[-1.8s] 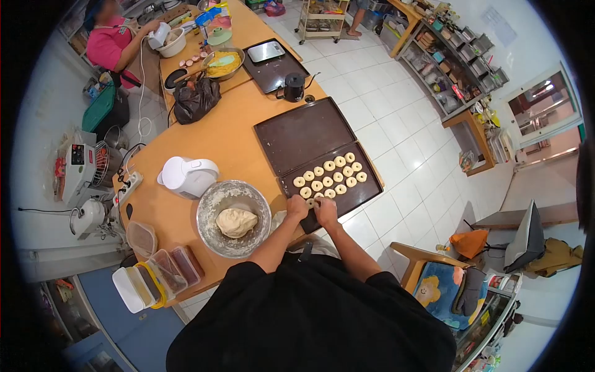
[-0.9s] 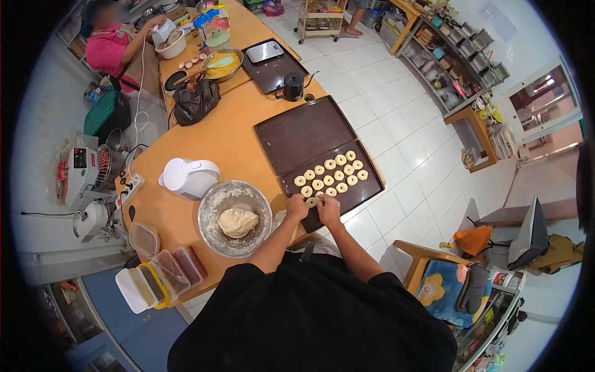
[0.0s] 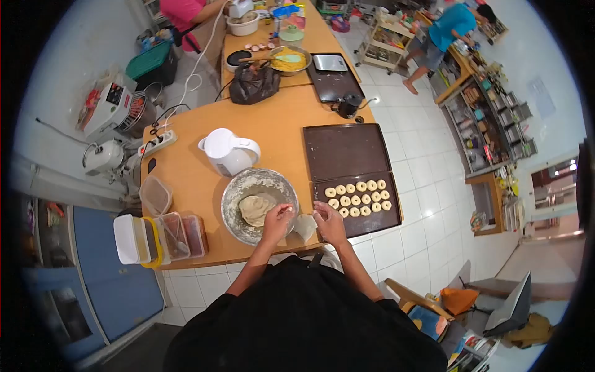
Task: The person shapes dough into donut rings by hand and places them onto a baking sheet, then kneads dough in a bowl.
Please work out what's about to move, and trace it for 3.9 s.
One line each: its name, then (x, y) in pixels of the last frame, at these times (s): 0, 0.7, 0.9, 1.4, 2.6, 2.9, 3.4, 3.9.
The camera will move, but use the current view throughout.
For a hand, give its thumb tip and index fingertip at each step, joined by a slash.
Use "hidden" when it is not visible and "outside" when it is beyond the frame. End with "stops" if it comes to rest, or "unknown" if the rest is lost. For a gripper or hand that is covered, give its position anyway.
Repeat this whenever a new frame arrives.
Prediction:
left hand: (291, 209)/(293, 204) (246, 209)/(249, 206) (246, 208)/(247, 200) (260, 223)/(254, 199) (262, 220)/(254, 195) (232, 210)/(220, 199) (227, 206)/(227, 202) (228, 206)/(230, 205)
right hand: (315, 211)/(318, 202) (264, 209)/(263, 197) (259, 213)/(256, 198) (267, 220)/(259, 198) (268, 218)/(262, 192) (255, 200)/(262, 180) (254, 192)/(260, 191) (246, 207)/(249, 202)

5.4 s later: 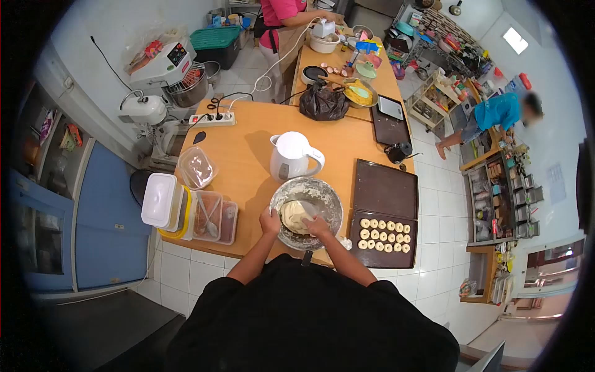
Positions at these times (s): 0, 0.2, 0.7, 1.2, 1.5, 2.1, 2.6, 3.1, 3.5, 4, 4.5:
right hand: (302, 216)/(310, 219) (301, 217)/(305, 221) (310, 210)/(306, 210) (303, 190)/(297, 193) (308, 186)/(302, 190) (301, 198)/(289, 201) (306, 195)/(289, 204) (304, 195)/(291, 200) (302, 189)/(307, 190) (288, 207)/(305, 202) (294, 215)/(302, 210)

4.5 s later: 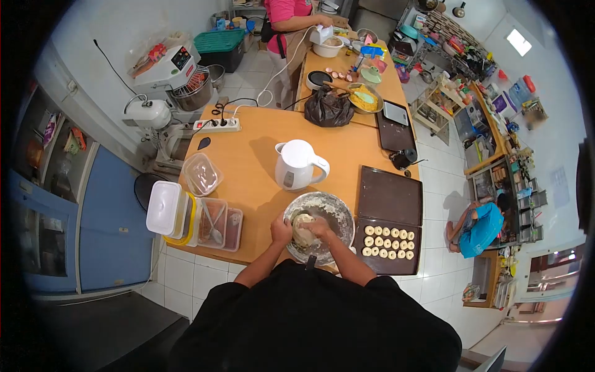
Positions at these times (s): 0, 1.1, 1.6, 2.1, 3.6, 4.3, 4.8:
large dough lump: (304, 230) (316, 219) (318, 218) (316, 216) (317, 223) stops
right hand: (299, 222)/(307, 217) (310, 235)/(313, 214) (308, 218)/(305, 224) (299, 218)/(302, 224) (301, 240)/(309, 239) (299, 228)/(299, 231) (310, 214)/(301, 220)

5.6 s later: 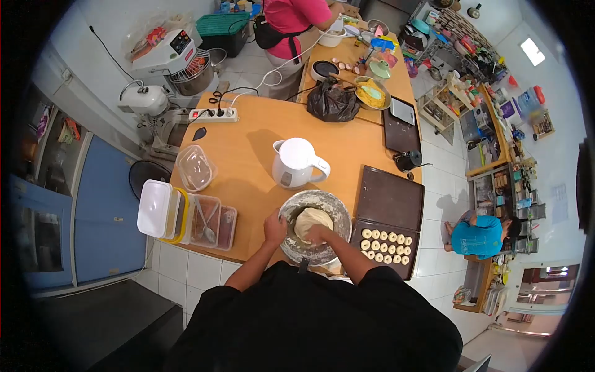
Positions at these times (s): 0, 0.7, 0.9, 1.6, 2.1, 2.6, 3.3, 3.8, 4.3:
right hand: (307, 238)/(311, 237) (332, 212)/(322, 223) (334, 206)/(328, 218) (294, 222)/(301, 227) (299, 217)/(299, 219) (321, 227)/(325, 211) (326, 227)/(324, 220) (323, 235)/(324, 220) (320, 228)/(322, 220)

